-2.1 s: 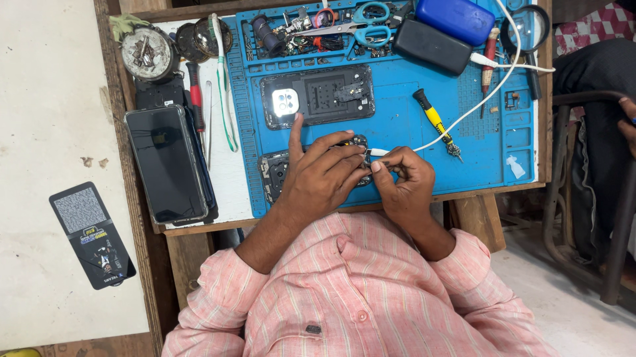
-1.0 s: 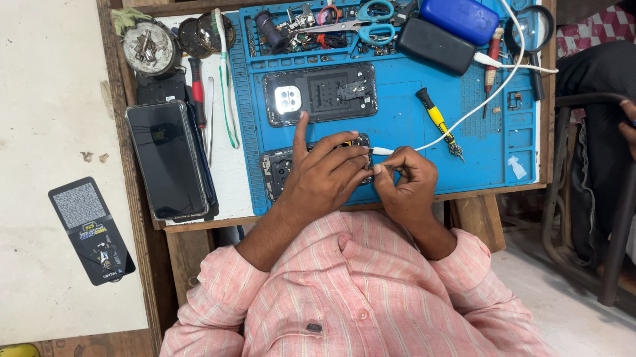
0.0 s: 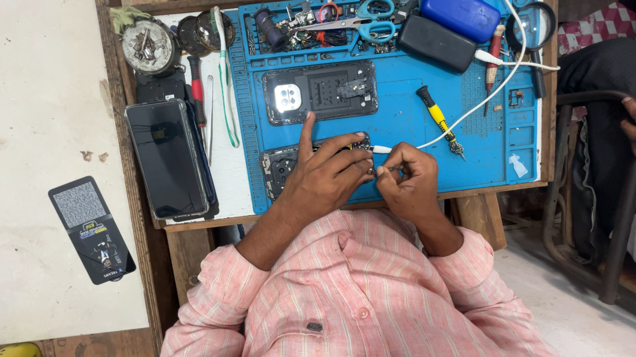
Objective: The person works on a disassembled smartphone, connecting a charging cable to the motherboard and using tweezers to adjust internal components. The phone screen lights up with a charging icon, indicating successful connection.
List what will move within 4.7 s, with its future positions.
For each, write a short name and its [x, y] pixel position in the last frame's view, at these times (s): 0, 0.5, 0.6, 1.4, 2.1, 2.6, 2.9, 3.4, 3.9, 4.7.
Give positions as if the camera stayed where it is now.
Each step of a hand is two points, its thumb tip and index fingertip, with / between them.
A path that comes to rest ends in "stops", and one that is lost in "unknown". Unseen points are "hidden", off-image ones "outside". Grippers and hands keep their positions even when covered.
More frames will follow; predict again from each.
disassembled smartphone with exposed battery: [316, 166] [316, 168] [315, 167] [315, 168] [316, 167] [317, 168] [316, 168] [317, 170] [322, 166] [332, 159]
right hand: [380, 167]/[389, 174] [384, 163]/[390, 167] [383, 163]/[388, 167] [378, 165]/[384, 167] [376, 165]/[382, 169] [376, 168]/[382, 172] [375, 168]/[382, 173] [382, 165]/[387, 168] [398, 157]/[403, 153] [405, 154]/[410, 151]

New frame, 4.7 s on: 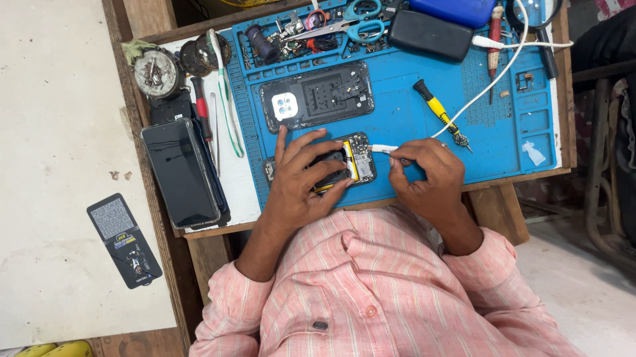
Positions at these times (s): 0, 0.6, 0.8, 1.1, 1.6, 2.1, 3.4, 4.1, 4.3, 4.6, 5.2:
disassembled smartphone with exposed battery: [320, 167] [320, 166] [321, 166] [318, 166] [317, 170] [323, 171] [347, 188] stops
tiny black phone part: hidden hidden [415, 135] [435, 121] [474, 113] hidden hidden hidden hidden hidden hidden
left hand: [349, 185]/[344, 172] [345, 184]/[341, 173] [346, 184]/[341, 172] [345, 183]/[339, 165] [323, 205]/[306, 155] [329, 201]/[280, 173] [343, 180]/[340, 156] stops
right hand: [394, 157]/[398, 154] [404, 152]/[410, 148] [417, 140]/[423, 133] [438, 131]/[443, 127] [489, 125]/[496, 118] [367, 184]/[390, 154] [372, 152]/[381, 128] [366, 147]/[362, 139] [369, 147]/[357, 138] [360, 148]/[365, 139] [364, 143]/[361, 135]

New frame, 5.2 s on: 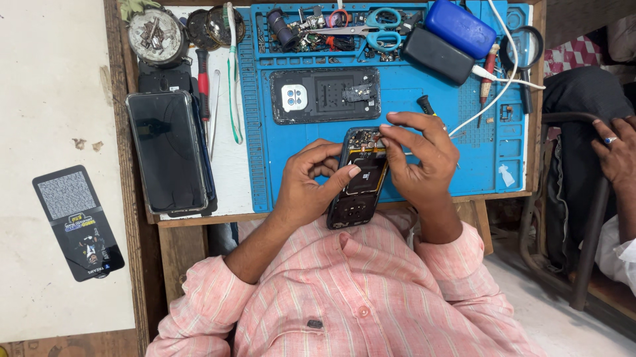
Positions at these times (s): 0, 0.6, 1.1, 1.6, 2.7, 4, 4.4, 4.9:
left hand: [356, 171]/[354, 149] [350, 171]/[354, 152] [342, 162]/[353, 144] [346, 164]/[343, 133] [347, 163]/[350, 139] [345, 165]/[337, 119] [346, 168]/[338, 122] [352, 177]/[343, 124]
right hand: [382, 136]/[384, 127] [378, 142]/[390, 135] [388, 150]/[398, 147] [387, 140]/[388, 135] [381, 139]/[382, 128] [379, 134]/[381, 117] [371, 136]/[373, 120] [373, 137]/[374, 120]

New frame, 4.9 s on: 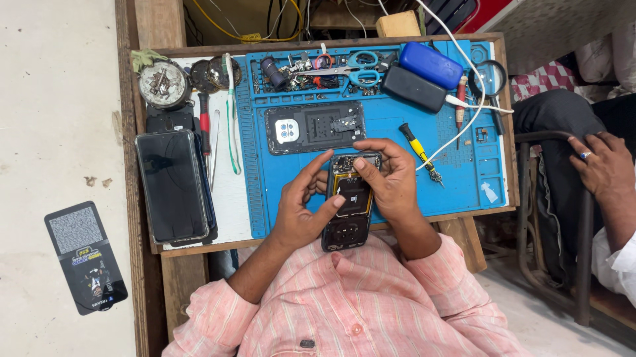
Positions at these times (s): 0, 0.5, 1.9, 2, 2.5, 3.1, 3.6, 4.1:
left hand: [341, 199]/[330, 152] [342, 195]/[333, 152] [345, 195]/[336, 152] [345, 195]/[336, 152] [333, 182]/[335, 151] stops
right hand: [358, 162]/[358, 147] [364, 161]/[358, 150] [358, 158]/[361, 149] [358, 158]/[360, 150] [356, 161]/[356, 148] [360, 162]/[358, 152] [359, 160]/[358, 148] [372, 156]/[373, 146]

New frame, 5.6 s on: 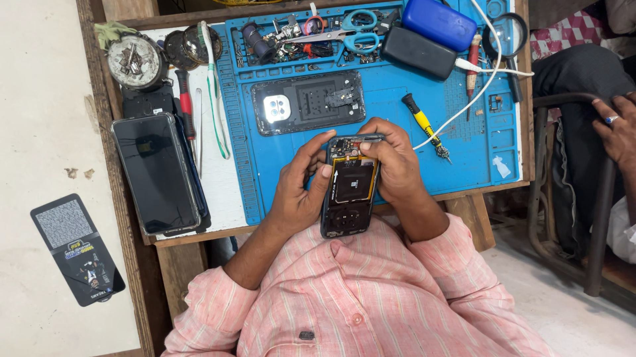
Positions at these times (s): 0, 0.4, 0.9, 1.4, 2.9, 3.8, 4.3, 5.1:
disassembled smartphone with exposed battery: [352, 185] [352, 186] [348, 188] [346, 187] [345, 185] [346, 186] [346, 187] [358, 211]
left hand: [332, 166]/[330, 131] [331, 166]/[330, 132] [330, 166]/[329, 132] [328, 166]/[328, 131] [320, 159]/[318, 124] [325, 168]/[322, 131] [326, 169]/[324, 132] [349, 220]/[348, 194]
right hand: [367, 145]/[361, 144] [365, 147]/[358, 146] [363, 140]/[364, 131] [358, 139]/[359, 133] [366, 137]/[364, 122] [362, 144]/[358, 132] [367, 145]/[364, 137] [371, 215]/[382, 194]

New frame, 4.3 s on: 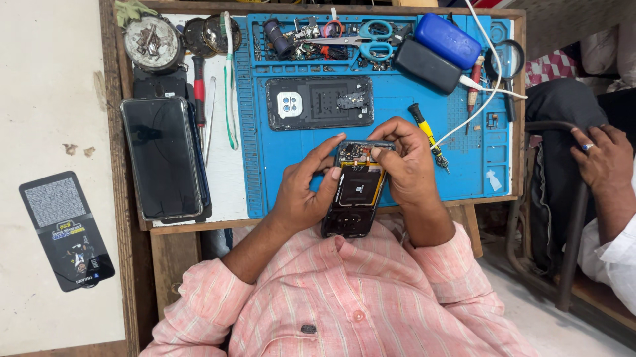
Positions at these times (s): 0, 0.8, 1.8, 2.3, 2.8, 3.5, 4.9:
disassembled smartphone with exposed battery: [356, 188] [372, 210] [379, 196] [356, 188] [340, 181] [336, 192] [335, 178]
silver metal tweezers: [210, 121] [210, 121] [210, 121] [210, 121] [210, 121] [210, 121] [428, 134]
left hand: [338, 169]/[339, 133] [361, 219]/[363, 193] [370, 206]/[374, 178] [353, 172]/[348, 138] [347, 177]/[340, 128] [343, 168]/[346, 144] [326, 144]/[354, 144]
right hand: [377, 149]/[375, 141] [386, 214]/[397, 195] [408, 191]/[419, 166] [384, 143]/[376, 130] [373, 138]/[367, 125] [231, 151]/[210, 149] [436, 112]/[438, 94]

